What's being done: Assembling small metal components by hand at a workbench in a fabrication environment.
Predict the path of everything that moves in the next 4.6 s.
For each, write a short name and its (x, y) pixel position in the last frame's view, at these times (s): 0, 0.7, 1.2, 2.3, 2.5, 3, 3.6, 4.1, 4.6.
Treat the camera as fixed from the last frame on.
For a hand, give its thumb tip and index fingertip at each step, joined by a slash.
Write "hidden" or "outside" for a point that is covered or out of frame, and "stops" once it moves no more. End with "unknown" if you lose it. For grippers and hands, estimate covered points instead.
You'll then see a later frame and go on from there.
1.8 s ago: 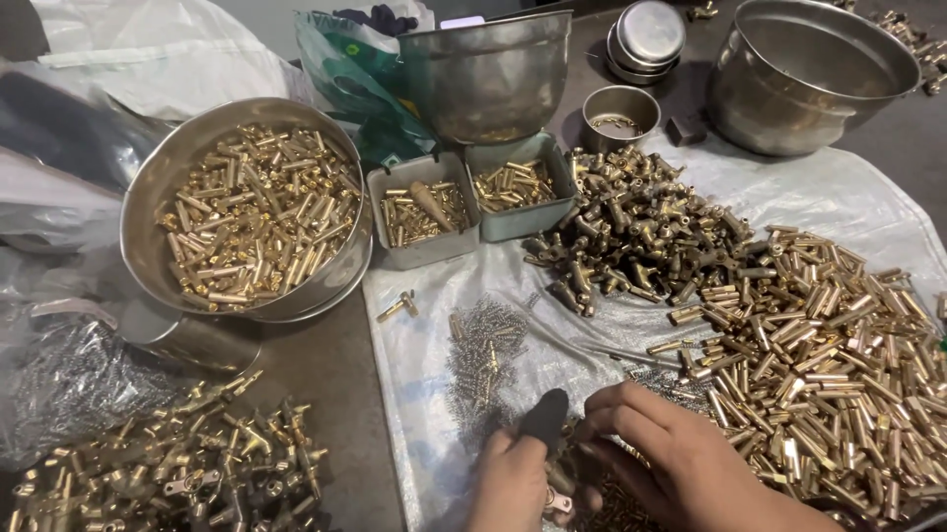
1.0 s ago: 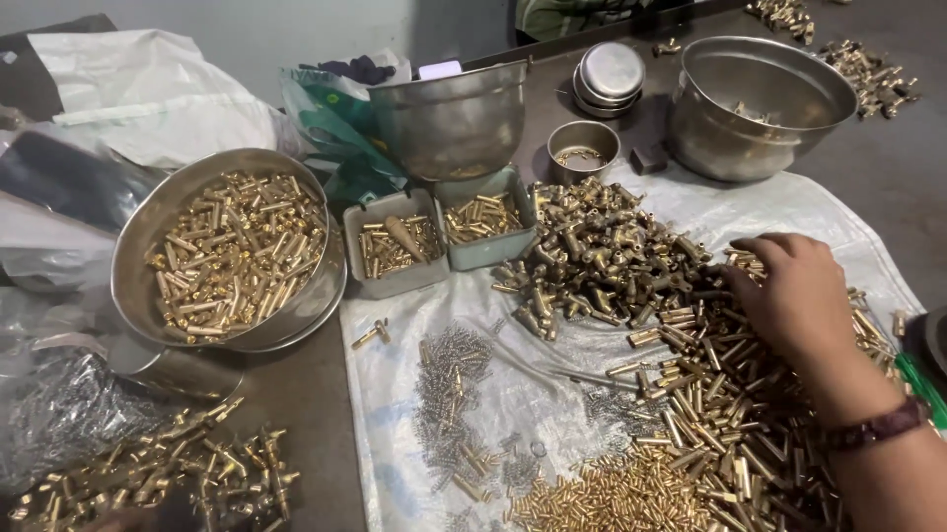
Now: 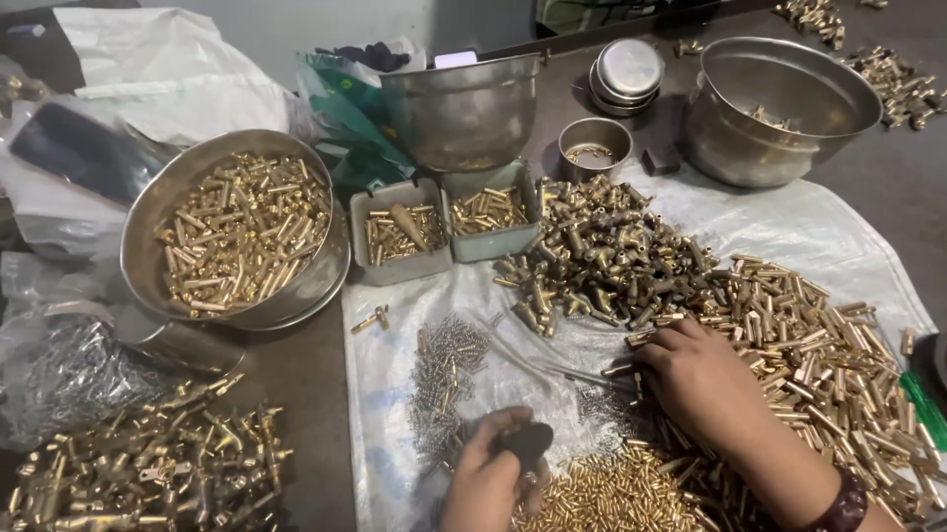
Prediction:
brass valve body: hidden (567, 460) (550, 462) (561, 471) (554, 474) (509, 467) (516, 467) (535, 488) hidden
left hand: (524, 443)/(533, 417) (591, 483)/(592, 448) (564, 484)/(554, 450) (586, 502)/(585, 479) (580, 502)/(581, 479) (512, 433)/(532, 450) (495, 419)/(535, 446) (527, 462)/(551, 449) (531, 466)/(562, 457)
right hand: (650, 379)/(637, 352) (611, 469)/(603, 447) (635, 374)/(616, 347) (575, 445)/(575, 439) (570, 458)/(570, 448) (594, 453)/(582, 431) (551, 468)/(543, 450) (563, 467)/(561, 450) (651, 302)/(661, 265)

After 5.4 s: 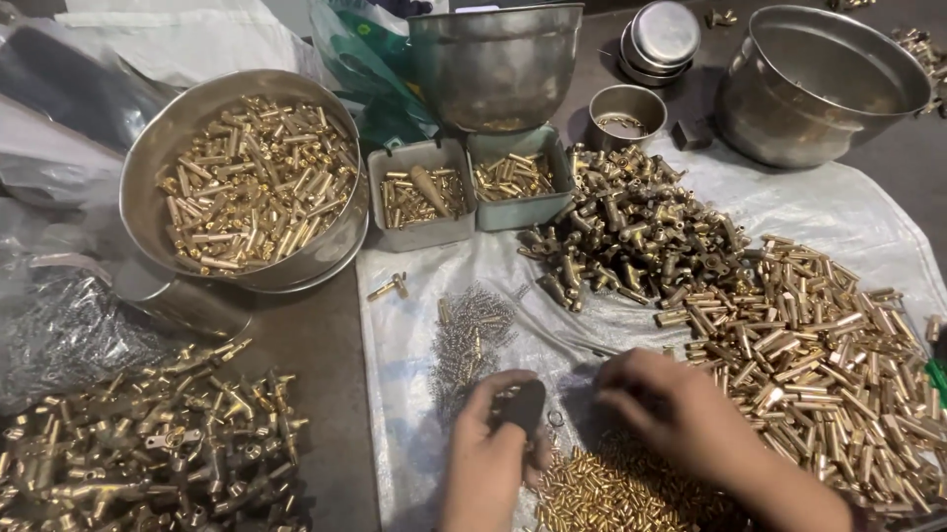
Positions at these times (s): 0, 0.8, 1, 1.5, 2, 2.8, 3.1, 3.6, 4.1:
brass valve body: (507, 399) (551, 415) (559, 425) (564, 453) (555, 422) (557, 424) (557, 422) (546, 412) (553, 416)
left hand: (536, 425)/(539, 382) (562, 457)/(573, 413) (561, 467)/(571, 422) (584, 474)/(586, 442) (564, 459)/(579, 415) (563, 463)/(557, 409) (565, 468)/(565, 416) (567, 440)/(577, 409) (575, 440)/(587, 417)
right hand: (615, 393)/(611, 372) (650, 451)/(620, 421) (636, 451)/(619, 416) (602, 465)/(595, 442) (675, 342)/(653, 305) (610, 429)/(592, 403) (608, 434)/(593, 406) (606, 450)/(581, 390) (605, 455)/(575, 399)

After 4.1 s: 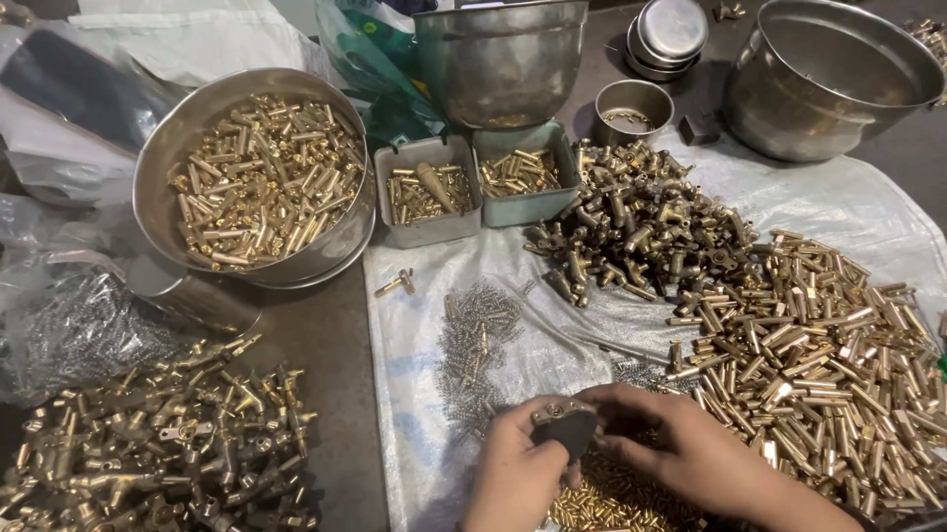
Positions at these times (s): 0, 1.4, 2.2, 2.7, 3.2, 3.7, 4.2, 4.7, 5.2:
brass valve body: (559, 412) (567, 424) (567, 423) (566, 419) (577, 426) (584, 438) stops
brass spindle rod: hidden (624, 373) (604, 393) (602, 395) (601, 402) (598, 413) stops
left hand: (581, 436)/(593, 413) (578, 463)/(586, 422) (581, 461)/(581, 419) (576, 460)/(581, 413) (579, 470)/(587, 420) (594, 473)/(607, 433) (593, 473)/(608, 432) (597, 477)/(610, 438) (598, 475)/(608, 443)
right hand: (612, 451)/(581, 395) (642, 389)/(623, 347) (623, 410)/(604, 369) (615, 410)/(606, 375) (617, 400)/(611, 382) (610, 418)/(604, 401) (613, 413)/(607, 396) (607, 421)/(602, 405) (613, 416)/(608, 400)

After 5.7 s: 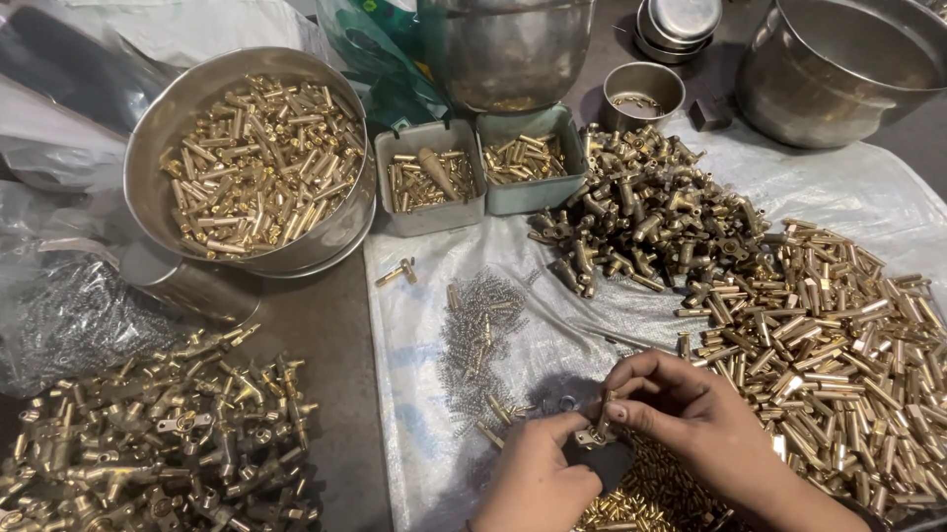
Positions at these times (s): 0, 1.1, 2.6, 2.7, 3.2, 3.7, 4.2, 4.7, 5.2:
brass valve body: (593, 436) (585, 439) (586, 459) (586, 459) (588, 482) (587, 483) (583, 480) (585, 482) (589, 486)
brass spindle rod: (605, 411) (603, 419) (605, 438) (605, 438) hidden hidden hidden hidden hidden
left hand: (603, 472)/(612, 440) (604, 468)/(614, 438) (615, 476)/(623, 475) (618, 468)/(621, 480) (611, 430)/(630, 456) (606, 428)/(627, 455) (600, 437)/(614, 451) (608, 437)/(619, 450) (615, 443)/(619, 461)
right hand: (617, 409)/(611, 396) (618, 429)/(610, 403) (622, 452)/(612, 426) (623, 453)/(613, 425) (620, 459)/(599, 408) (615, 466)/(598, 419) (616, 459)/(592, 406) (622, 458)/(604, 435) (622, 469)/(600, 441)

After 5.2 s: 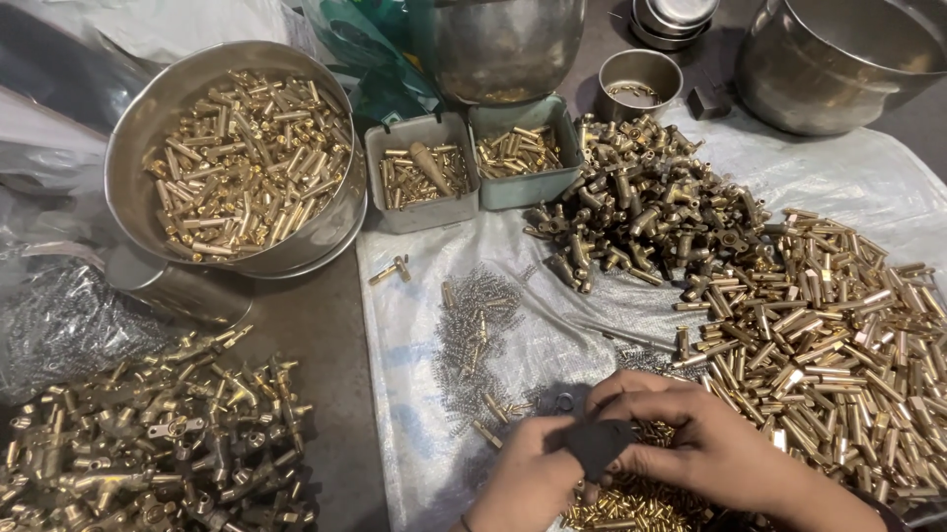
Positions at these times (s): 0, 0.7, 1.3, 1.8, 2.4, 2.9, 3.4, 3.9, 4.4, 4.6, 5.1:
brass valve body: (586, 482) (564, 455) (557, 444) (558, 446) (559, 445) (565, 450) hidden hidden hidden hidden (567, 456)
left hand: (612, 439)/(617, 457) (574, 413)/(594, 415) (559, 385)/(581, 415) (562, 386)/(583, 417) (563, 389)/(584, 418) (566, 396)/(587, 416) (577, 412)/(597, 417) (583, 417)/(598, 430) (581, 424)/(595, 436) (582, 430)/(589, 441) (581, 411)/(597, 425)
right hand: (619, 465)/(596, 437) (611, 443)/(597, 406) (619, 438)/(601, 401) (623, 455)/(606, 418) (621, 444)/(605, 414) (618, 445)/(602, 414) (620, 444)/(600, 410) (624, 443)/(599, 403) (623, 441)/(600, 400) (621, 439)/(602, 399) (630, 396)/(619, 373)

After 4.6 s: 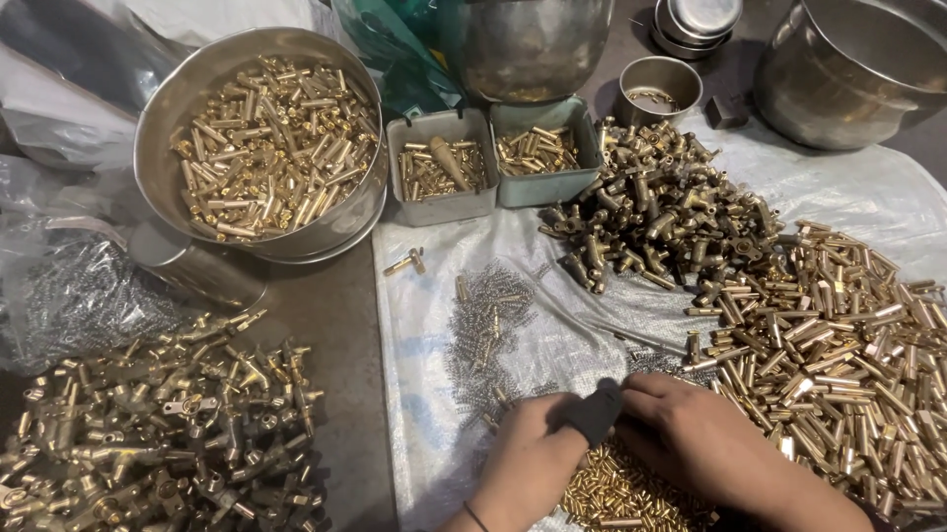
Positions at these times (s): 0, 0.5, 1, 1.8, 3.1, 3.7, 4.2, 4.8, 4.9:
brass valve body: hidden hidden hidden hidden hidden (549, 392) (577, 408) (587, 431) (593, 415)
left hand: (590, 429)/(596, 441) (590, 410)/(605, 425) (584, 400)/(607, 433) (559, 396)/(590, 433) (584, 408)/(608, 425) (587, 421)/(573, 378) (586, 436)/(596, 393) (608, 455)/(608, 421) (609, 449)/(617, 411)
right hand: (628, 440)/(610, 399) (639, 398)/(630, 374) (645, 390)/(622, 377) (621, 429)/(607, 407) (718, 284)/(729, 253) (652, 414)/(631, 384) (663, 427)/(641, 382) (634, 437)/(612, 410) (667, 383)/(655, 355)

